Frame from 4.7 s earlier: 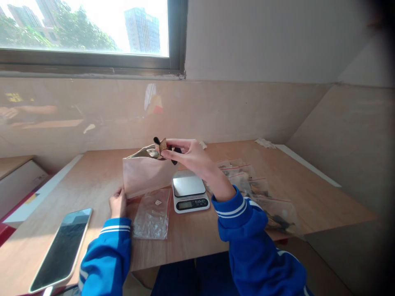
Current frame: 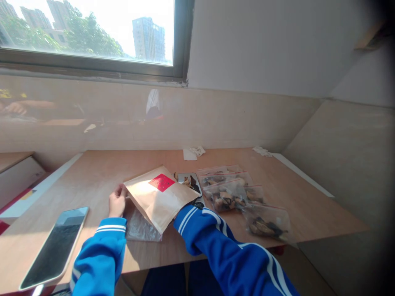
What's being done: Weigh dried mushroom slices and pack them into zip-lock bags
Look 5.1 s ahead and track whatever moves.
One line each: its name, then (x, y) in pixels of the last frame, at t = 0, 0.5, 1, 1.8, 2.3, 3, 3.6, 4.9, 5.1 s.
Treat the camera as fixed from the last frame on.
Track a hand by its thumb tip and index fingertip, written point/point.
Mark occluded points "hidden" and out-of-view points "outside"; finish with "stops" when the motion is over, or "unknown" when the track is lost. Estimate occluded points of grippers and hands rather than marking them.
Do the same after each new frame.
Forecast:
kraft paper pouch: (160, 196) (149, 200) (137, 186) (141, 167) (141, 169) (141, 169) (141, 169) (147, 180) (137, 182)
few dried mushroom slices: hidden hidden (147, 186) (183, 183) (182, 190) (181, 192) (180, 193) hidden hidden
left hand: (129, 185)/(127, 186) (125, 185)/(125, 186) (118, 185)/(118, 182) (118, 189)/(119, 190) (118, 189)/(119, 190) (118, 188)/(119, 190) (118, 189)/(119, 190) (121, 189)/(122, 189) (120, 193)/(122, 192)

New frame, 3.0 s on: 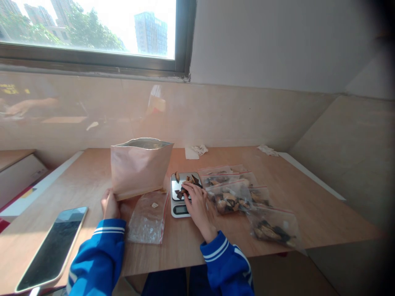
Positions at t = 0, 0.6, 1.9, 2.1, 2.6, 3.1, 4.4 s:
kraft paper pouch: (141, 168) (141, 168) (147, 179) (137, 181) (142, 182) (141, 180) (144, 170)
right hand: (187, 194)/(181, 186) (176, 195)/(177, 192) (187, 174)/(185, 170) (181, 164)/(176, 161) (163, 174)/(155, 171) (161, 177)/(151, 171) (165, 195)/(157, 194)

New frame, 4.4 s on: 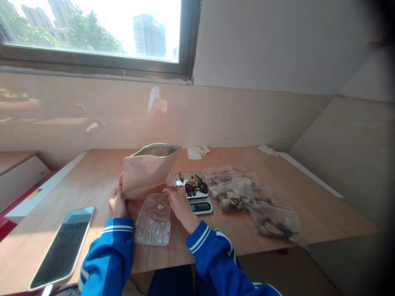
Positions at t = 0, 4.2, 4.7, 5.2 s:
kraft paper pouch: (148, 170) (155, 204) (150, 186) (146, 171)

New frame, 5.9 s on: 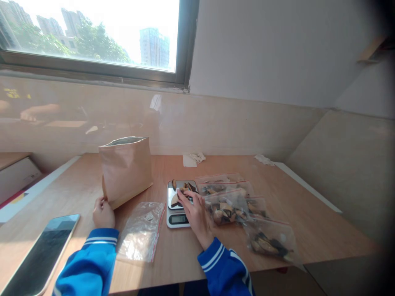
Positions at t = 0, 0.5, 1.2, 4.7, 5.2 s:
kraft paper pouch: (126, 171) (124, 173) (122, 175) (144, 213) hidden
few dried mushroom slices: (183, 197) (191, 196) (197, 197) hidden hidden
right hand: (181, 201)/(177, 191) (192, 196)/(190, 192) (195, 195)/(194, 191) unknown

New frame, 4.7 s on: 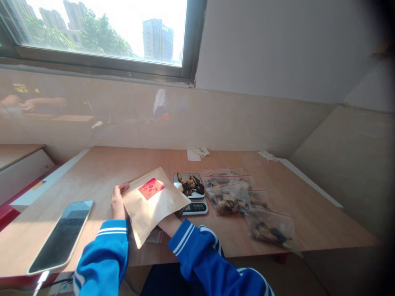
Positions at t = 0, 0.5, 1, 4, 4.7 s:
kraft paper pouch: (152, 201) hidden hidden (143, 179) hidden

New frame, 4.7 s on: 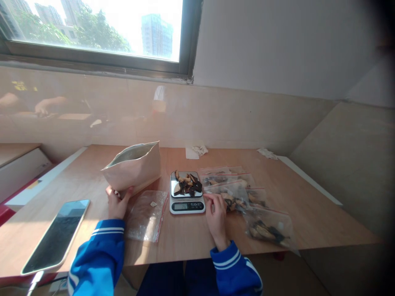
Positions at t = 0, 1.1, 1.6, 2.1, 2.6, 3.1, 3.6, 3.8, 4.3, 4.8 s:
clear zip-lock bag: (146, 216) (146, 216) (143, 209) (145, 211) (166, 211) (153, 188) stops
small bunch of dried mushroom slices: hidden hidden hidden hidden hidden (198, 186) (196, 190) (199, 188) (157, 194) (155, 195)
right hand: (211, 201)/(205, 197) (213, 205)/(207, 196) (213, 206)/(206, 199) (197, 212)/(190, 208) (186, 217)/(181, 216) (197, 197)/(200, 186) (196, 192)/(195, 185) (197, 188)/(198, 183) (163, 187)/(164, 169) (176, 183)/(183, 172)

